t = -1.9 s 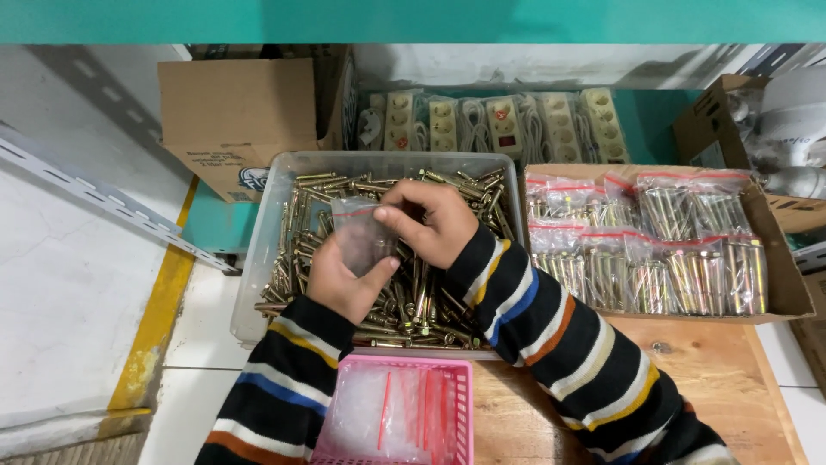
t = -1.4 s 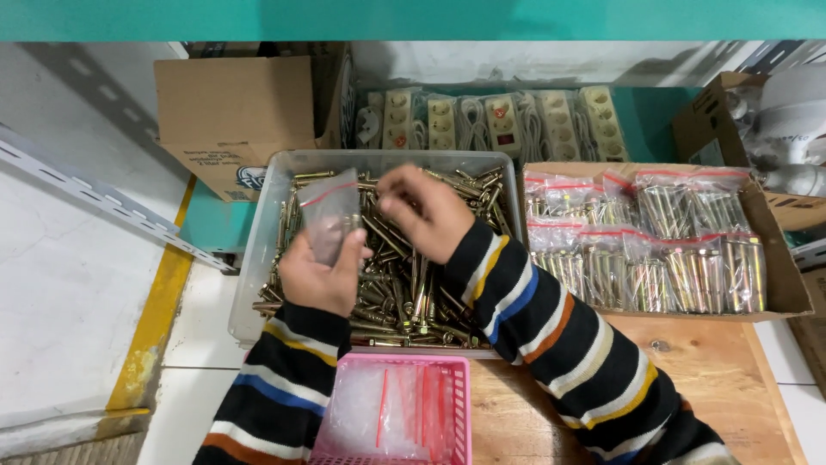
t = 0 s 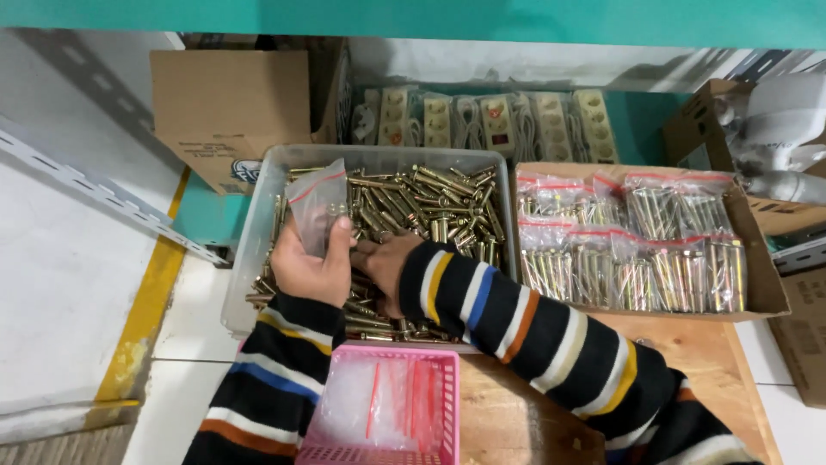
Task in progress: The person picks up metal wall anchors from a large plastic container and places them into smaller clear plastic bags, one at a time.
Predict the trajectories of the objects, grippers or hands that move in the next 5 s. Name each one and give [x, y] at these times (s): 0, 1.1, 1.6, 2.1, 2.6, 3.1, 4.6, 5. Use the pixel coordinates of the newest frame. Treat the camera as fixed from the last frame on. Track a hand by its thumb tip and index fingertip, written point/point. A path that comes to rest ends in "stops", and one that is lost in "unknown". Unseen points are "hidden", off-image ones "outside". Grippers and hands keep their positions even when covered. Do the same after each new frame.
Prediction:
small clear zip bag of anchors: [320, 209] [327, 208] [321, 208] [325, 211] [324, 211] [323, 213] [363, 236] [370, 241]
brass-colored wall anchor: hidden [363, 269] [374, 269] [401, 236] [376, 234] [384, 235] [396, 186] [388, 200]
left hand: [343, 217]/[336, 227] [349, 217]/[337, 229] [347, 215]/[338, 227] [346, 218]/[339, 229] [347, 220]/[341, 229] [350, 219]/[337, 232] [371, 233]/[370, 235] [371, 234]/[373, 228]
right hand: [381, 313]/[377, 286] [378, 291]/[368, 279] [371, 275]/[377, 260] [385, 207]/[370, 210] [379, 222]/[370, 227] [378, 242]/[369, 240] [415, 172]/[422, 156] [395, 187]/[404, 169]

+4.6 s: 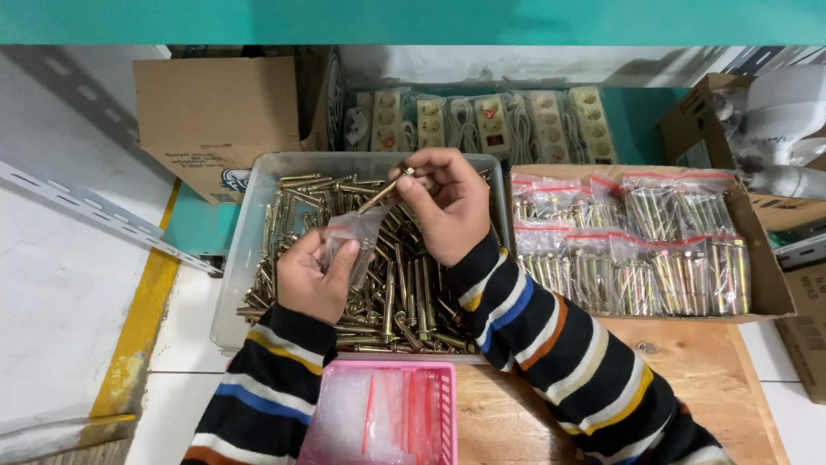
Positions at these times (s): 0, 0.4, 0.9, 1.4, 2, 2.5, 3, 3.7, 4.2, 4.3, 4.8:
small clear zip bag of anchors: [352, 243] [360, 247] [361, 251] [361, 244] [343, 236] [304, 225] stops
brass-colored wall anchor: [385, 191] [376, 206] [365, 235] hidden hidden hidden hidden hidden hidden hidden hidden
brass-colored wall anchor: hidden hidden hidden hidden hidden hidden hidden [378, 234] [358, 234] [374, 236] [377, 212]
left hand: [361, 239]/[360, 241] [361, 241]/[363, 234] [357, 241]/[363, 252] [357, 243]/[366, 247] [361, 240]/[360, 227] [323, 228]/[324, 220] [323, 229]/[327, 222] [319, 227]/[324, 227] [317, 228]/[319, 221] stops
right hand: [405, 176]/[411, 160] [384, 193]/[392, 174] [363, 217]/[369, 228] [362, 220]/[372, 231] [377, 202]/[370, 188] [373, 302]/[378, 291] [386, 313]/[366, 286] [368, 236]/[365, 213] [366, 240]/[376, 232] [366, 243]/[376, 234] [367, 218]/[368, 212]

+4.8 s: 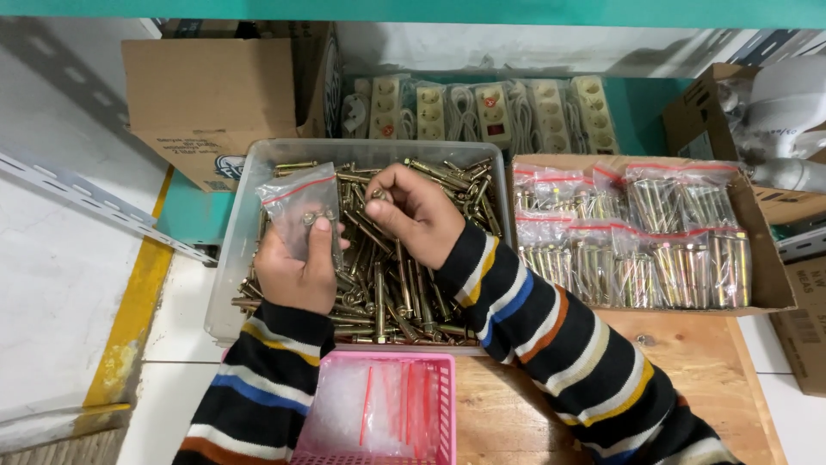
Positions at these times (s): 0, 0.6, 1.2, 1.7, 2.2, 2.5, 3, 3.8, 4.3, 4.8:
small clear zip bag of anchors: [303, 211] [316, 212] [338, 224] [339, 227] [345, 230] [352, 232] [359, 239] [355, 246] [359, 245] [307, 210]
brass-colored wall anchor: [379, 200] [379, 213] [379, 211] [384, 218] [391, 172] [383, 185] [374, 204] hidden hidden hidden
left hand: [320, 216]/[323, 208] [333, 219]/[332, 216] [344, 228]/[356, 212] [346, 231]/[360, 224] [339, 227]/[359, 226] [360, 233]/[358, 238] [361, 233]/[368, 241] [337, 228]/[354, 256] [373, 248]/[368, 244] [319, 218]/[329, 210]
right hand: [368, 206]/[370, 200] [358, 233]/[366, 223] [365, 213]/[360, 218] [364, 223]/[362, 218] [421, 154]/[409, 150] [418, 161]/[403, 160] [392, 177]/[379, 176] [357, 239]/[355, 234] [360, 221]/[354, 221] [373, 201]/[379, 188]

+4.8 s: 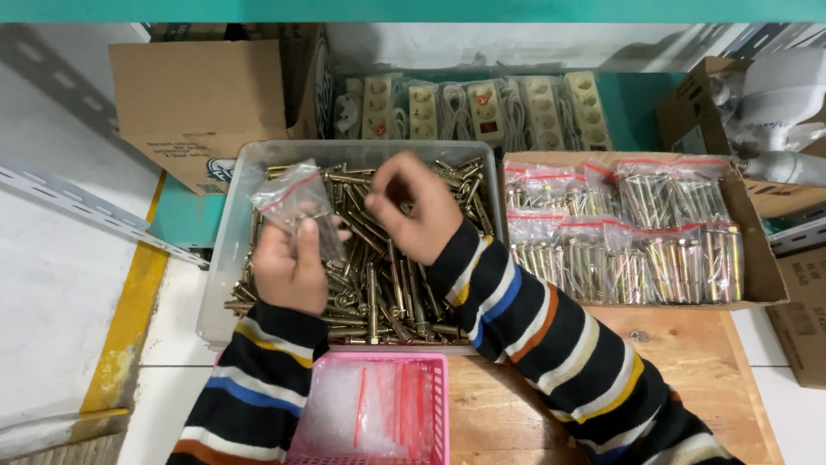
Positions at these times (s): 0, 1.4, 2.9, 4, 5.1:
small clear zip bag of anchors: [299, 211] [299, 209] [306, 211] [308, 215] [334, 230]
brass-colored wall anchor: hidden hidden hidden [362, 235] [375, 194]
left hand: [312, 218]/[322, 210] [302, 213]/[315, 213] [307, 216]/[318, 217] [309, 221]/[322, 216] [332, 232]/[349, 217]
right hand: [365, 201]/[371, 187] [381, 284]/[382, 285] [374, 318]/[368, 302] [372, 189]/[356, 209] [385, 177]/[377, 166]

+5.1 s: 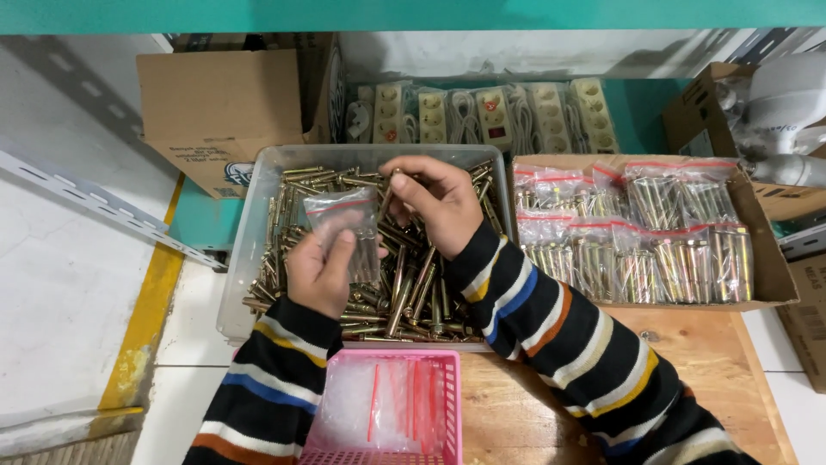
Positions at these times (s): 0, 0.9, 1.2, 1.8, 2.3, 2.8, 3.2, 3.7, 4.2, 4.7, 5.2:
small clear zip bag of anchors: [347, 231] [349, 242] [353, 242] [369, 246] [374, 251] [370, 261] [369, 257] [376, 243] [378, 243] [293, 205] [306, 208]
brass-colored wall anchor: [387, 196] [373, 224] [375, 218] [387, 193] [373, 211] hidden hidden hidden hidden hidden hidden
left hand: [345, 233]/[361, 219] [390, 246]/[384, 233] [387, 247]/[382, 234] [374, 236]/[382, 235] [380, 241]/[382, 252] [355, 233]/[367, 265] [361, 234]/[376, 246] [385, 261]/[388, 244] [379, 245]/[389, 230] [297, 209]/[318, 201] [296, 218]/[315, 202]
right hand: [397, 179]/[389, 169] [374, 220]/[368, 197] [373, 224]/[369, 198] [412, 164]/[414, 151] [373, 206]/[383, 185] [358, 241]/[366, 239] [362, 234]/[369, 235] [371, 221]/[372, 213] [370, 213]/[364, 206] [379, 219]/[365, 210] [382, 284]/[361, 257]

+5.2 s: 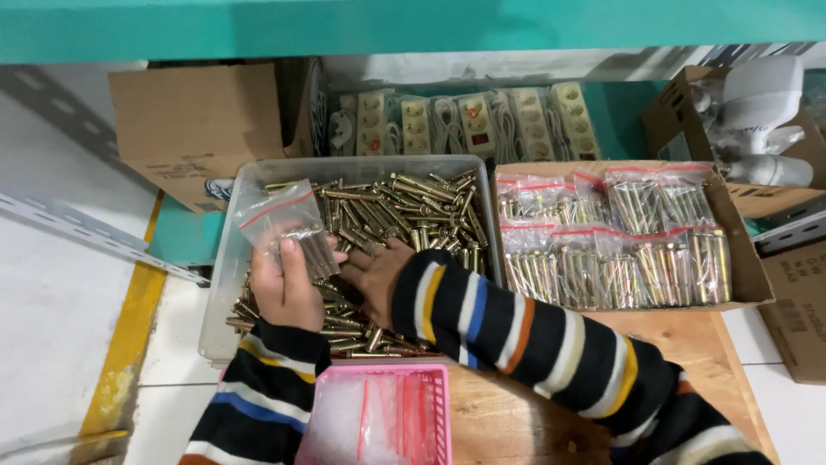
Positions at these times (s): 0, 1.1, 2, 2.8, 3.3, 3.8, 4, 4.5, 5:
small clear zip bag of anchors: [290, 229] [292, 230] [296, 234] [329, 243] [332, 245] [333, 247] [334, 248] [346, 257] [358, 265]
brass-colored wall anchor: hidden hidden [361, 238] [355, 239] [357, 247] [355, 251] [357, 250] [379, 201] [365, 220]
left hand: [281, 240]/[300, 222] [282, 243]/[302, 227] [285, 243]/[303, 231] [355, 255]/[349, 227] [367, 263]/[356, 228] [369, 266]/[361, 235] [372, 267]/[364, 233] [335, 249]/[363, 234] [362, 259]/[382, 253]
right hand: [370, 301]/[349, 273] [378, 300]/[368, 290] [375, 239]/[371, 236] [358, 250]/[349, 226] [360, 241]/[344, 232] [361, 245]/[348, 233] [361, 249]/[349, 229] [390, 182]/[396, 163] [376, 196]/[387, 180]

